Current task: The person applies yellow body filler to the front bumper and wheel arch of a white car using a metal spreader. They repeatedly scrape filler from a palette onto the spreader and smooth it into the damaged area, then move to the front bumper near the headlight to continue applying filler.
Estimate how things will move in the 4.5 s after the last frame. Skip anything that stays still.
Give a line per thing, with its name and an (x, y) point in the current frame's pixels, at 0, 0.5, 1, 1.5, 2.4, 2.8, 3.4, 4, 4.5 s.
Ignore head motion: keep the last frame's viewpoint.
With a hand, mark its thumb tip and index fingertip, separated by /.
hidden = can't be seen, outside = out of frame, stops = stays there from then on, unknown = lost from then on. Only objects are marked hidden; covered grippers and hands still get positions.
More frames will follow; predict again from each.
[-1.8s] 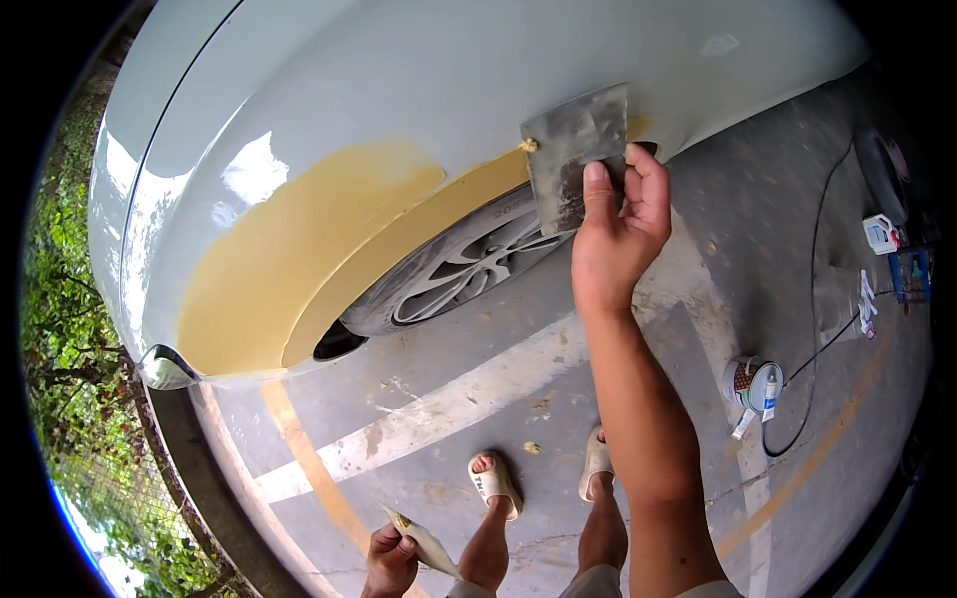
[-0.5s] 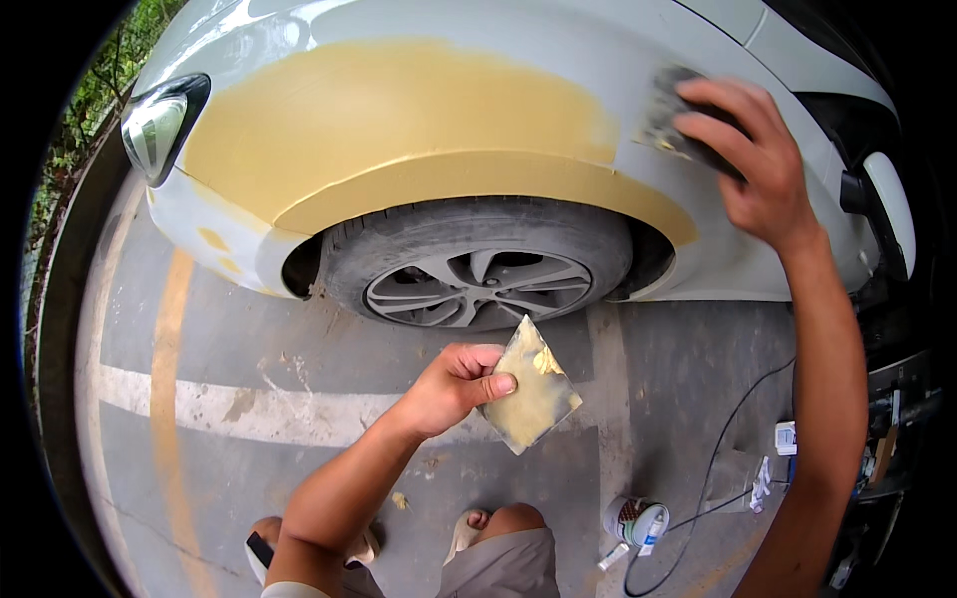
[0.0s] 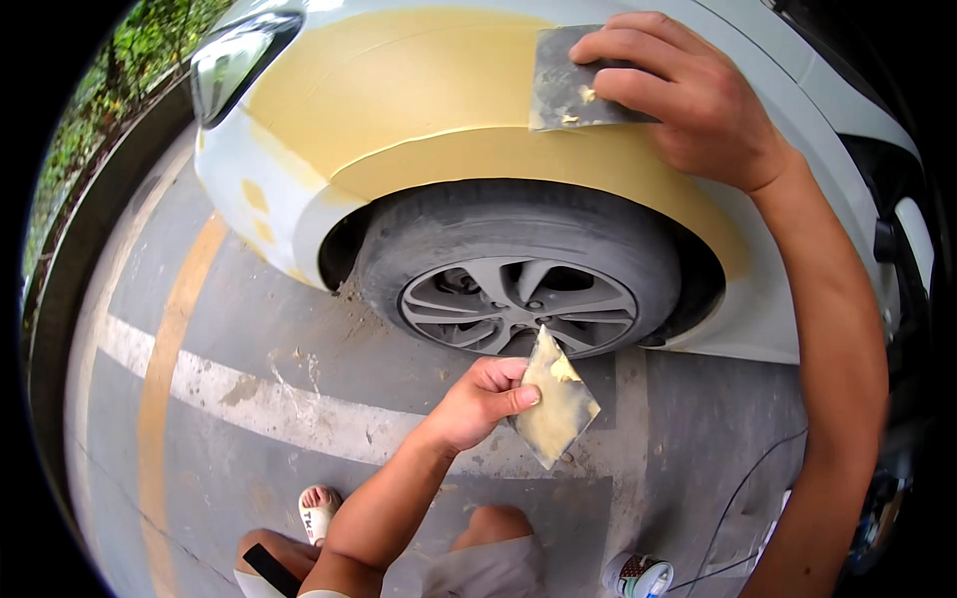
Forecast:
gray metal spreader: (586, 78) (708, 123) (646, 117) (729, 162) (763, 332) hidden hidden hidden hidden
yellow-stained filler palette: (552, 398) (521, 406) (537, 415) (547, 412) (613, 399) hidden hidden hidden hidden
left hand: (539, 393)/(558, 383) (509, 402)/(526, 393) (530, 408)/(537, 402) (538, 406)/(549, 399) (599, 391)/(610, 379) unknown
right hand: (663, 80)/(656, 73) (754, 149)/(752, 144) (718, 133)/(719, 128) (780, 187)/(783, 184) (788, 365)/(798, 355) unknown

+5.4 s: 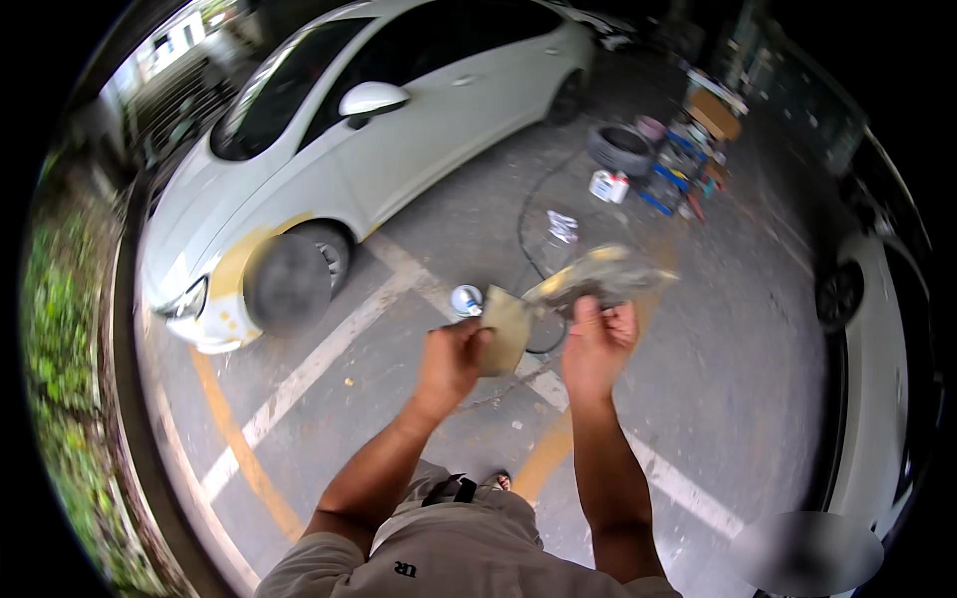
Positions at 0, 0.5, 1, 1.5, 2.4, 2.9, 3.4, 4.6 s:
gray metal spreader: (601, 281) (210, 377) (158, 392) (155, 350) (191, 360) (198, 343) (198, 333) (199, 333)
yellow-stained filler palette: (502, 330) (189, 404) (128, 425) (110, 377) (138, 332) (162, 338) stops
left hand: (484, 336)/(489, 331) (181, 403)/(185, 416) (125, 423)/(130, 422) (105, 374)/(110, 373) (138, 327)/(142, 330) (164, 335)/(165, 340) stops
right hand: (574, 299)/(584, 293) (219, 378)/(212, 375) (159, 388)/(156, 378) (154, 345)/(156, 335) (188, 366)/(192, 368) (195, 349)/(198, 349) (195, 339)/(198, 339) (197, 339)/(199, 339)

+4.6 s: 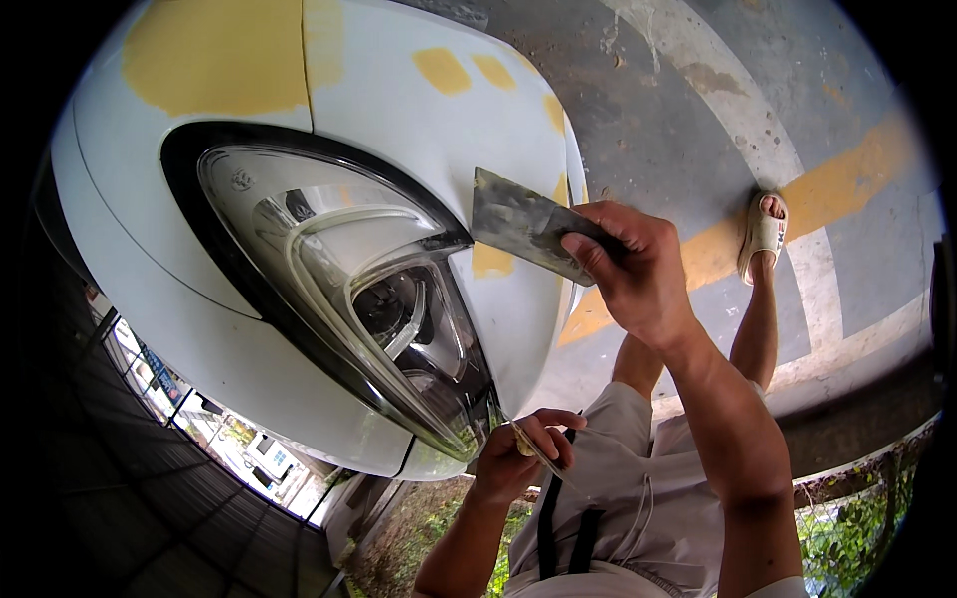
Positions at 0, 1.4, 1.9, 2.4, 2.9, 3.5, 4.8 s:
gray metal spreader: (535, 227) (533, 280) (540, 302) (769, 495) hidden hidden hidden
yellow-stained filler palette: (537, 451) (529, 470) (486, 539) (684, 500) hidden hidden hidden
left hand: (535, 453)/(552, 454) (503, 466)/(538, 468) (429, 506)/(502, 530) (654, 501)/(639, 515) unknown
right hand: (571, 244)/(571, 225) (557, 294)/(553, 298) (591, 319)/(582, 298) (810, 497)/(814, 481) unknown

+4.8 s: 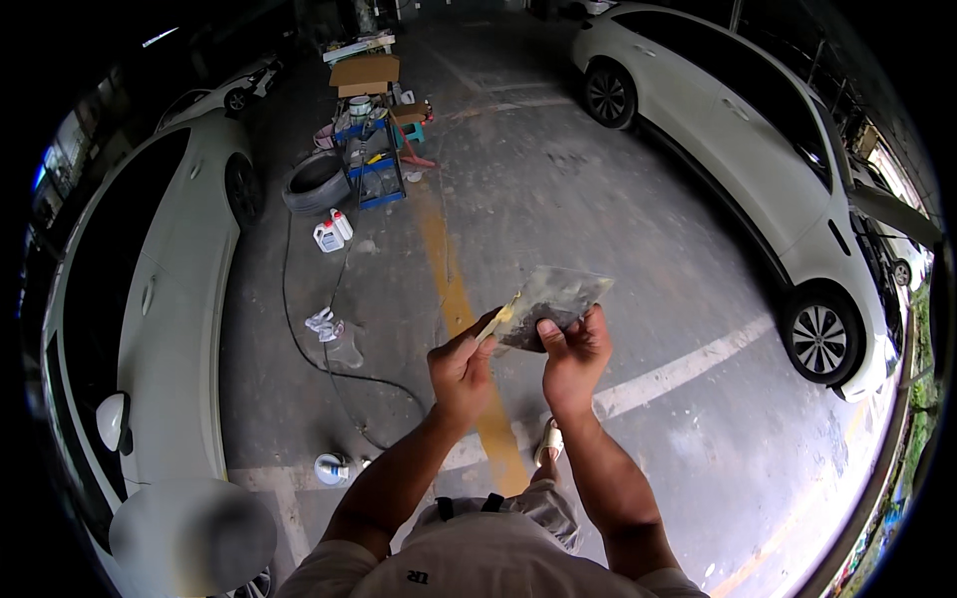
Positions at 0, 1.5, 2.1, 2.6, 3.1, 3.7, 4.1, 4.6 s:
gray metal spreader: (553, 306) (513, 56) (486, 71) (468, 69) (462, 57) (422, 66) (406, 82) (402, 58)
yellow-stained filler palette: (495, 321) (488, 89) (467, 69) (462, 72) (448, 75) (435, 76) (411, 86) (410, 68)
left hand: (493, 335)/(491, 322) (486, 85)/(488, 91) (464, 70)/(466, 72) (460, 72)/(461, 74) (447, 73)/(446, 76) (428, 74)/(430, 79) (403, 84)/(405, 90) (403, 66)/(407, 70)
right hand: (541, 324)/(559, 307) (510, 60)/(510, 57) (493, 72)/(492, 73) (473, 69)/(474, 69) (463, 54)/(461, 56) (424, 64)/(422, 64) (409, 80)/(411, 79) (401, 55)/(387, 67)

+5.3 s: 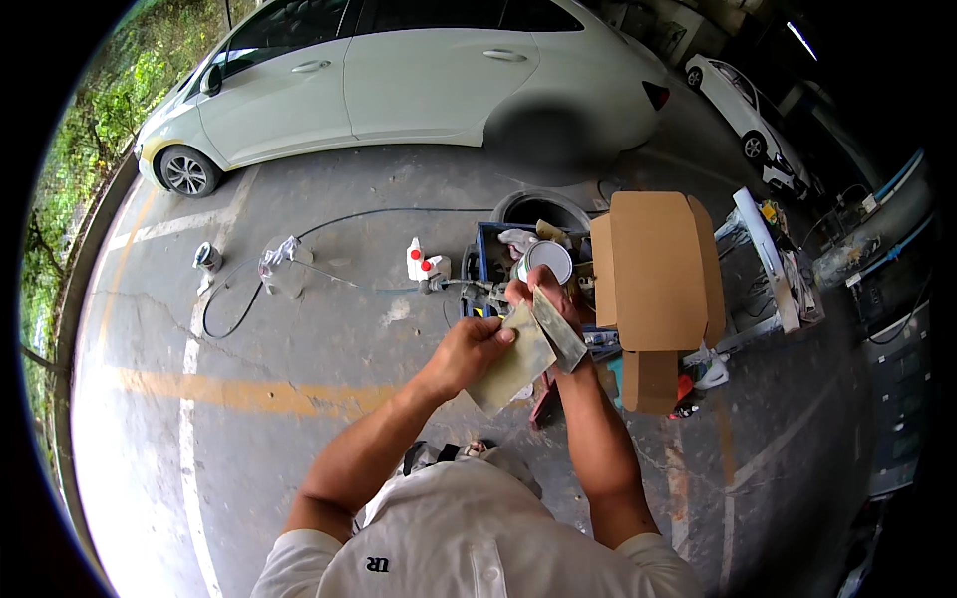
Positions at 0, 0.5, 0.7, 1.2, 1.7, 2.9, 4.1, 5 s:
gray metal spreader: (556, 329) (554, 322) (542, 302) (489, 273) (324, 240) (153, 229) (83, 308) (87, 277)
yellow-stained filler palette: (508, 359) (446, 299) (422, 281) (424, 271) (318, 288) (185, 278) (95, 343) (68, 314)
left hand: (512, 332)/(513, 350) (441, 272)/(448, 279) (391, 263)/(412, 260) (421, 284)/(426, 262) (319, 291)/(321, 277) (187, 260)/(192, 268) (90, 347)/(93, 344) (62, 315)/(65, 313)
right hand: (541, 312)/(533, 287) (542, 299)/(540, 308) (546, 299)/(542, 293) (480, 273)/(484, 259) (317, 256)/(335, 234) (159, 238)/(158, 222) (87, 312)/(81, 309) (91, 273)/(84, 275)

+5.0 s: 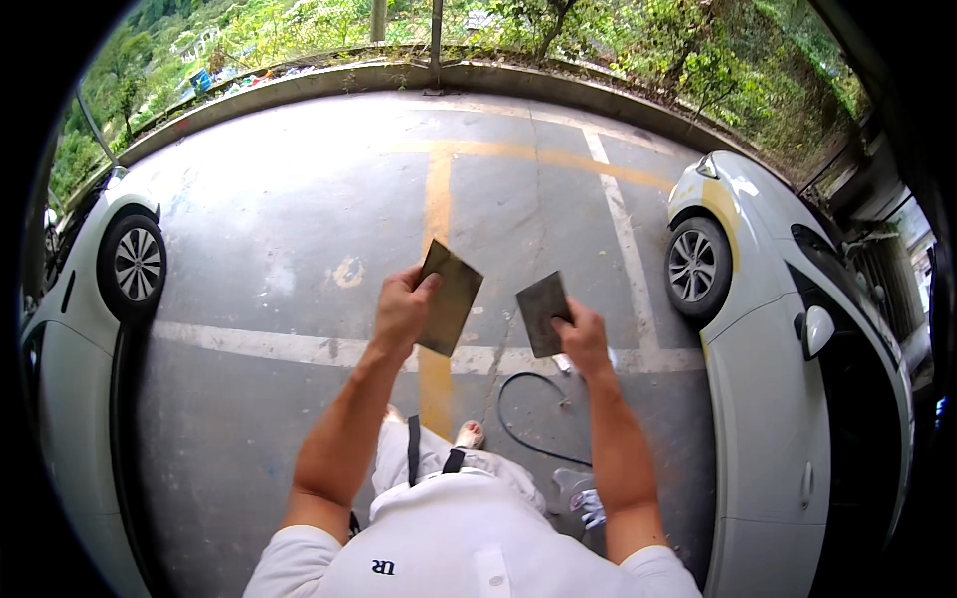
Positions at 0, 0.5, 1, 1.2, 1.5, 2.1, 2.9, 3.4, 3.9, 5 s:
gray metal spreader: (544, 312) (573, 322) (568, 292) (552, 293) (550, 304) (504, 276) (525, 270) (517, 243) (497, 286) (477, 280)
yellow-stained filler palette: (446, 298) (528, 324) (490, 307) (511, 310) (490, 280) (469, 305) (489, 271) (475, 271) (453, 270) (499, 251)
left hand: (438, 275)/(448, 276) (525, 308)/(529, 311) (488, 286)/(497, 287) (509, 291)/(519, 290) (480, 268)/(484, 264) (465, 285)/(473, 288) (485, 282)/(490, 263) (472, 276)/(483, 260) (446, 263)/(454, 262) (471, 248)/(494, 261)
right hand: (554, 326)/(549, 296) (565, 295)/(543, 290) (572, 278)/(552, 276) (549, 271)/(526, 269) (541, 284)/(530, 283) (519, 295)/(517, 282) (525, 269)/(525, 261) (511, 253)/(519, 242) (508, 277)/(502, 273) (501, 294)/(488, 270)

